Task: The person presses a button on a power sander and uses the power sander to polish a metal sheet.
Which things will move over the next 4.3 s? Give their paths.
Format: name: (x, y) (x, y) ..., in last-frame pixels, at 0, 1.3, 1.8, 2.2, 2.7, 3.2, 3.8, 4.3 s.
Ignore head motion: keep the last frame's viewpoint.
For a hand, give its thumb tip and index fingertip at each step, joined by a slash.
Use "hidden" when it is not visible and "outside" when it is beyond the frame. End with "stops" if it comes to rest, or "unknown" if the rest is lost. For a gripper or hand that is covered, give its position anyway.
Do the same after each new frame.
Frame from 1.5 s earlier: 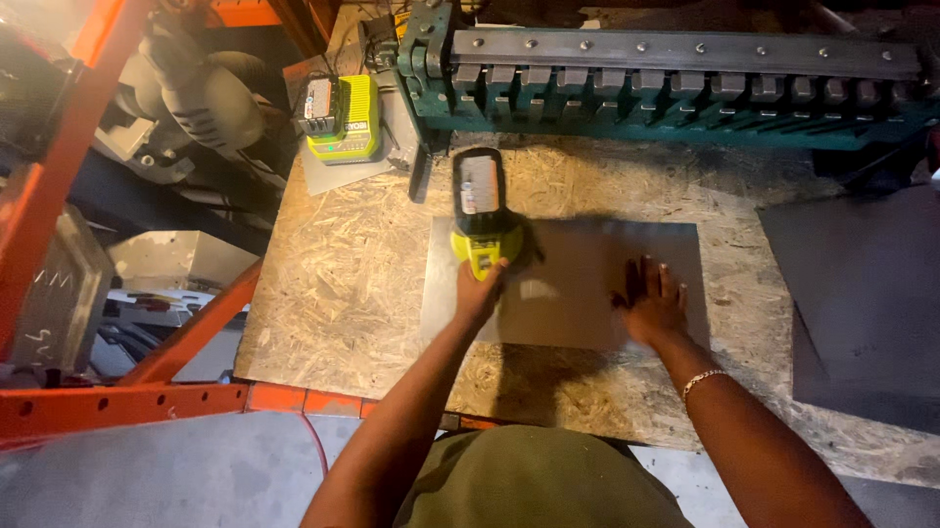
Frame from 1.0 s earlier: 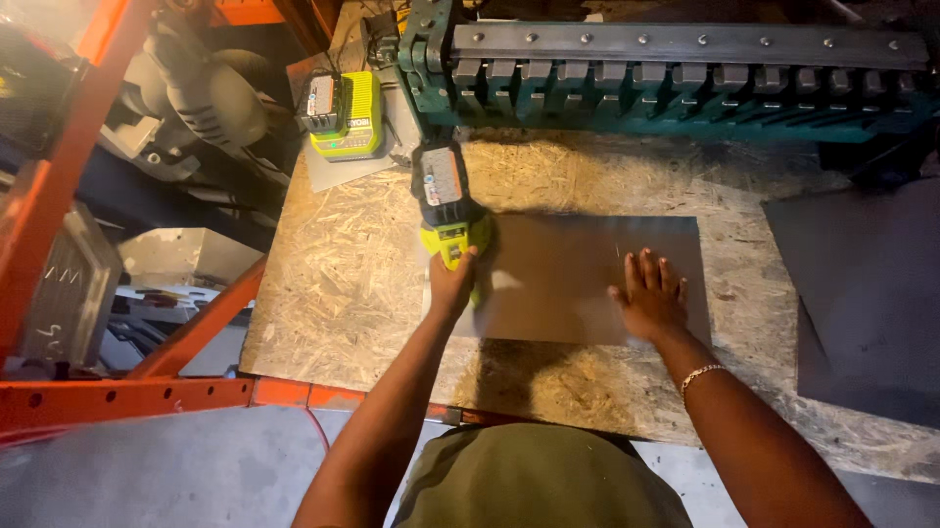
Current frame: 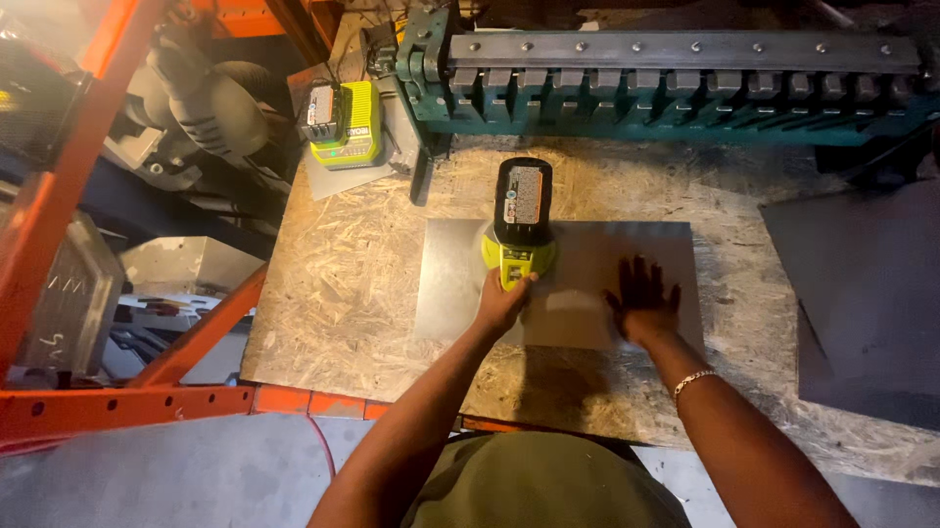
yellow-green cordless power sander: (520, 230) (438, 261) (502, 233) (497, 260) (535, 244) (450, 259) (515, 250) (449, 255)
left hand: (533, 274)/(525, 282) (461, 302)/(452, 305) (520, 275)/(511, 288) (508, 306)/(499, 313) (543, 296)/(536, 301) (467, 300)/(463, 312) (526, 298)/(516, 306) (464, 296)/(459, 306)
right hand: (604, 291)/(624, 260) (600, 289)/(620, 260) (596, 291)/(616, 260) (596, 290)/(617, 260) (607, 284)/(621, 254) (599, 287)/(625, 249) (593, 307)/(619, 258) (591, 303)/(626, 259)

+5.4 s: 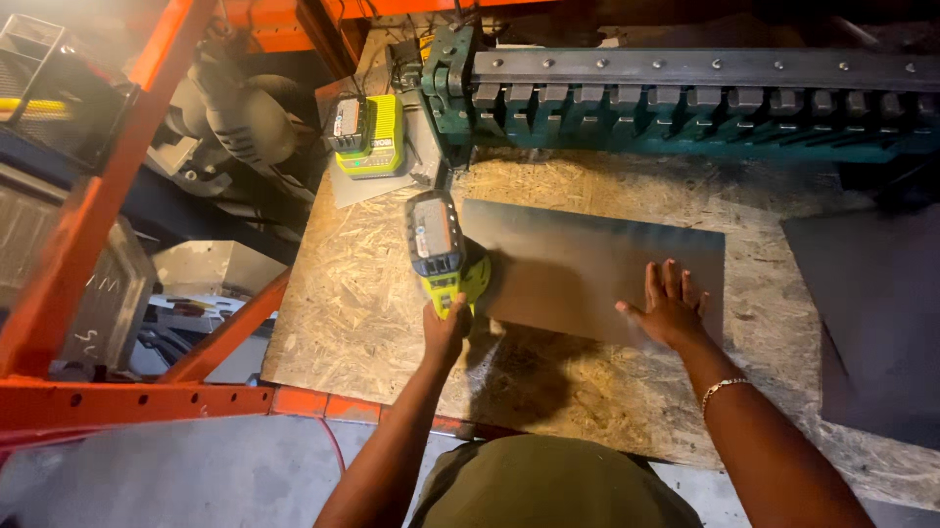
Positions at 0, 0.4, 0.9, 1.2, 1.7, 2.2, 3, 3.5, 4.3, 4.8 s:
yellow-green cordless power sander: (444, 257) (491, 238) (454, 237) (467, 257) (466, 225) (447, 282) (466, 285) (520, 270) (558, 273) (487, 254)
left hand: (463, 297)/(461, 307) (507, 273)/(500, 285) (470, 274)/(469, 288) (483, 299)/(477, 307) (486, 258)/(483, 270) (464, 328)/(459, 333) (477, 329)/(469, 334) (534, 318)/(523, 328) (569, 328)/(559, 339) (496, 298)/(491, 309)

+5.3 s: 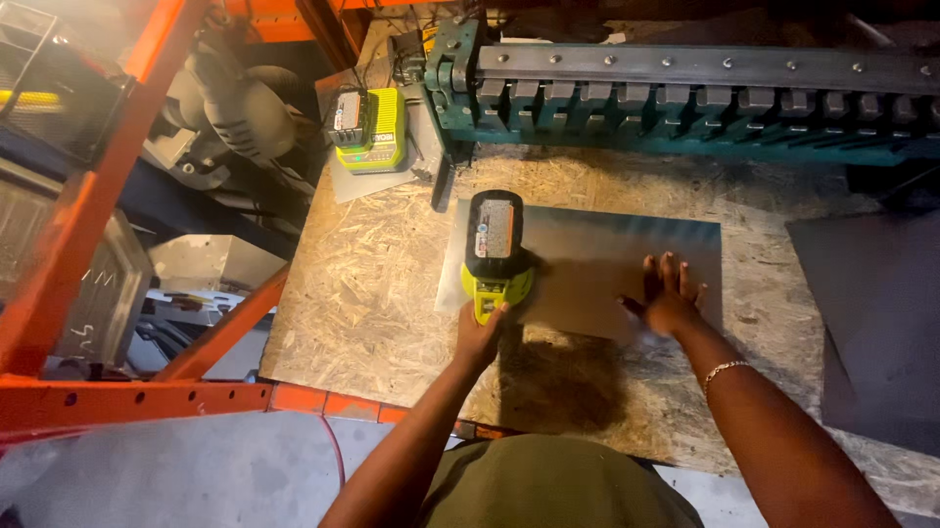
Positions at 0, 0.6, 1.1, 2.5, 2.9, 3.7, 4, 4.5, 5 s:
yellow-green cordless power sander: (495, 257) (480, 292) (483, 260) (464, 226) (494, 206) (504, 211) (504, 209) (501, 212) (492, 204)
left hand: (507, 300)/(501, 312) (497, 337)/(490, 346) (499, 305)/(490, 310) (481, 267)/(471, 276) (511, 245)/(504, 258) (522, 249)/(512, 262) (522, 245)/(511, 258) (517, 251)/(507, 261) (510, 240)/(502, 248)
right hand: (619, 298)/(650, 256) (628, 296)/(662, 256) (637, 302)/(670, 259) (633, 311)/(665, 265) stops

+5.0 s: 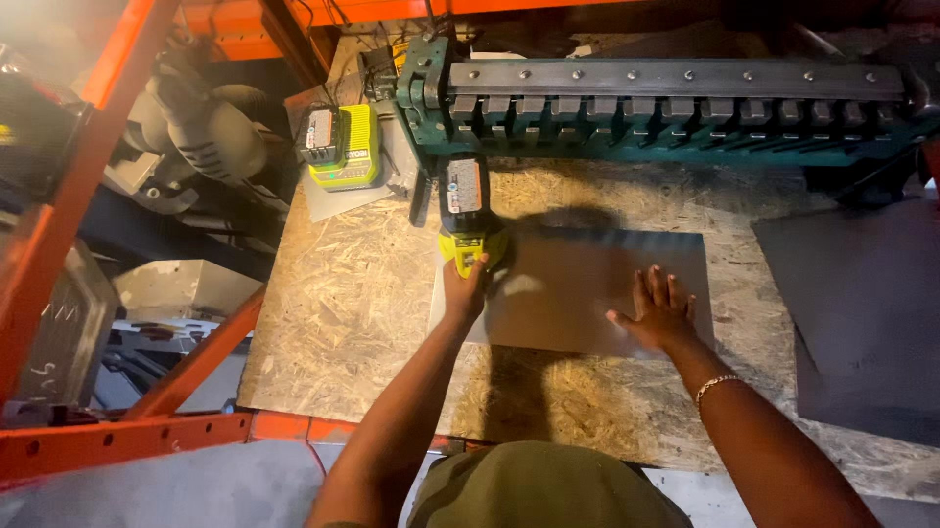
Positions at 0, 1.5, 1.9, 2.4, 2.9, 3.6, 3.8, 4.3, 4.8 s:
yellow-green cordless power sander: (468, 217) (473, 253) (445, 266) (479, 268) (475, 300) (450, 301) (461, 319) (505, 286) (508, 258)
left hand: (488, 252)/(481, 260) (492, 288)/(484, 302) (460, 310)/(455, 316) (503, 310)/(497, 321) (497, 342)/(485, 346) (466, 345)/(460, 357) (478, 368)/(468, 372) (522, 336)/(513, 348) (525, 307)/(511, 318)

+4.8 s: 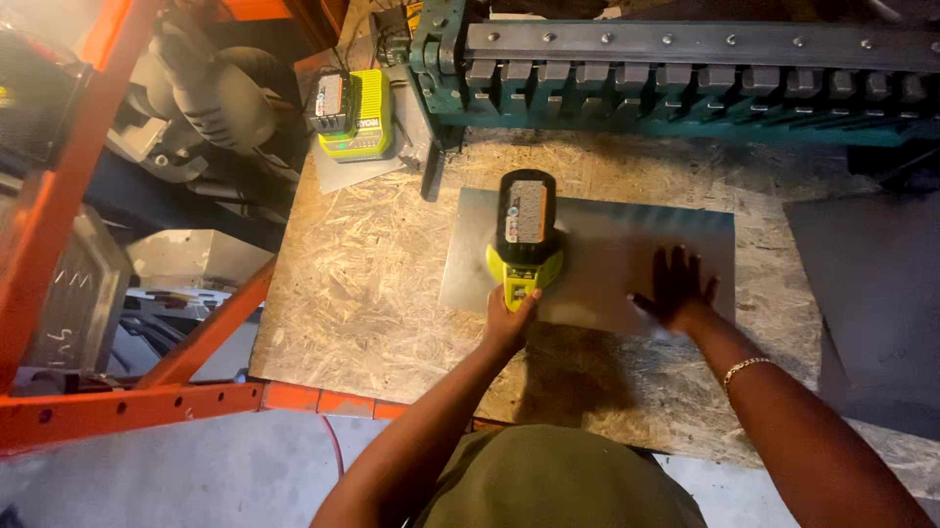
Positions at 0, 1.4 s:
yellow-green cordless power sander: (524, 239) (450, 188)
left hand: (540, 290)/(525, 301) (482, 223)/(476, 229)

